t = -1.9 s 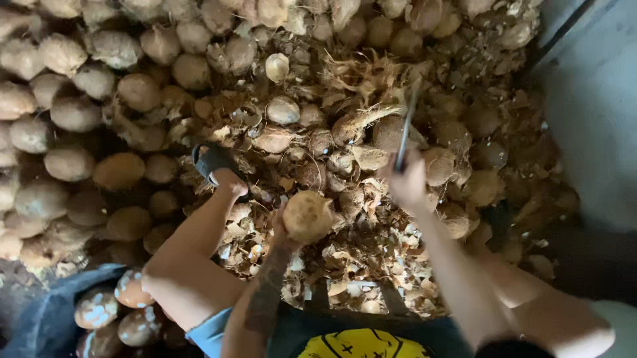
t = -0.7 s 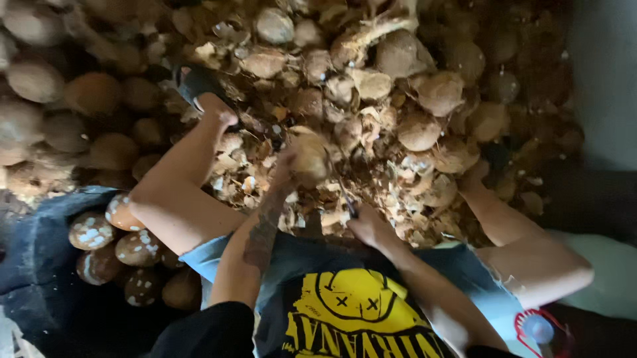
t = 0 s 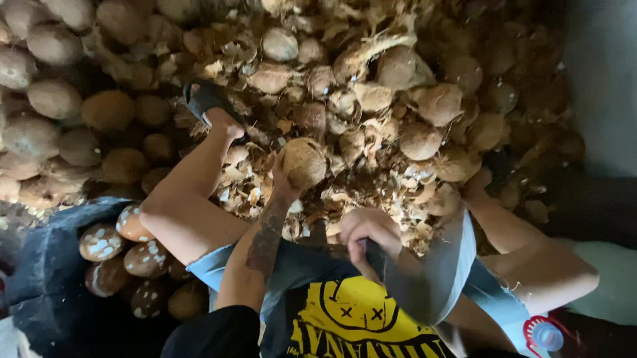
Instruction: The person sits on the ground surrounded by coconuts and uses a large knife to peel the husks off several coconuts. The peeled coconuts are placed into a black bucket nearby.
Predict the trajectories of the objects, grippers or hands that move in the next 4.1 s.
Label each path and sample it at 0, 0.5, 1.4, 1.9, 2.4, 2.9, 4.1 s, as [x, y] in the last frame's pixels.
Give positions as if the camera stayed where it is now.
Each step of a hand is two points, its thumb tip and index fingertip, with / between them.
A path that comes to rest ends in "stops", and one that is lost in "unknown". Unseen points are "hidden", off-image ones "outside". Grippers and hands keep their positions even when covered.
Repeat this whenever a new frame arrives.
brown coconut: [304, 163] [306, 161] [319, 167] [318, 169] [315, 171] [307, 162] [306, 160]
large knife with black handle: [426, 271] [423, 226] [349, 189] [379, 206] [353, 191] [448, 271] [338, 169]
left hand: [283, 148]/[302, 148] [288, 142]/[311, 140] [317, 160]/[323, 158] [302, 142]/[320, 145] [297, 145]/[314, 149] [281, 150]/[301, 148] [279, 146]/[300, 146]
right hand: [338, 247]/[349, 259] [380, 218]/[382, 223] [351, 235]/[366, 248] [367, 217]/[368, 226] [353, 235]/[361, 239] [357, 226]/[364, 220] [347, 224]/[355, 235]

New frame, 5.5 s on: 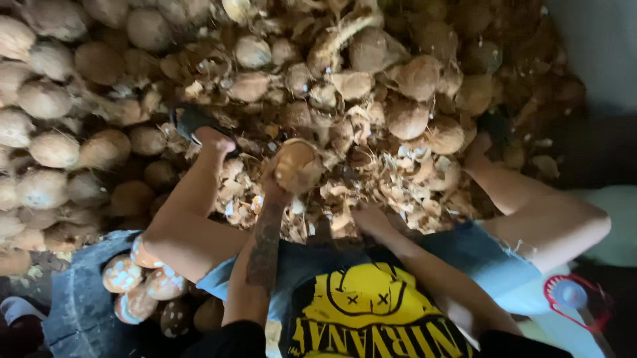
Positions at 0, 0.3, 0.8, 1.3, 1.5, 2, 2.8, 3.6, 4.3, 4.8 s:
brown coconut: [298, 166] [297, 168] [309, 173] [305, 170] [304, 174] [310, 177] [305, 169] [310, 169] [301, 172] [301, 167]
large knife with black handle: [348, 189] [410, 173] [342, 197] [392, 237] [366, 181] [360, 205] [386, 179] [392, 233] [372, 199] [346, 194]
left hand: [277, 151]/[292, 150] [274, 156]/[288, 162] [286, 157]/[301, 156] [286, 162]/[302, 163] [282, 161]/[296, 158] [289, 159]/[307, 158] [286, 156]/[284, 158] [297, 157]/[293, 152] [272, 152]/[288, 151] [282, 156]/[294, 157]
right hand: [354, 227]/[361, 235] [365, 206]/[367, 211] [346, 243]/[356, 260] [354, 239]/[360, 242] [366, 225]/[373, 238] [357, 237]/[370, 242] [364, 220]/[365, 222] [361, 240]/[369, 242] [365, 235]/[370, 244] [354, 232]/[366, 237]

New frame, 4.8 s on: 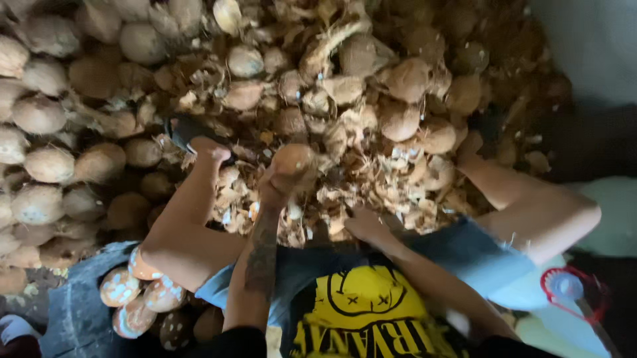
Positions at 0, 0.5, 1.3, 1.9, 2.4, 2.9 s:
brown coconut: [295, 167] [298, 169] [294, 171] [293, 183] [287, 168] [300, 170]
large knife with black handle: [340, 194] [328, 187] [333, 196] [361, 199] [340, 192] [469, 264]
left hand: [276, 157]/[287, 157] [276, 163]/[292, 160] [267, 155]/[282, 154] [282, 161]/[290, 167] [258, 158]/[285, 156] [286, 161]/[298, 163]
right hand: [349, 231]/[361, 236] [355, 228]/[359, 231] [346, 242]/[357, 249] [365, 234]/[370, 238] [353, 237]/[359, 237] [359, 223]/[364, 227]

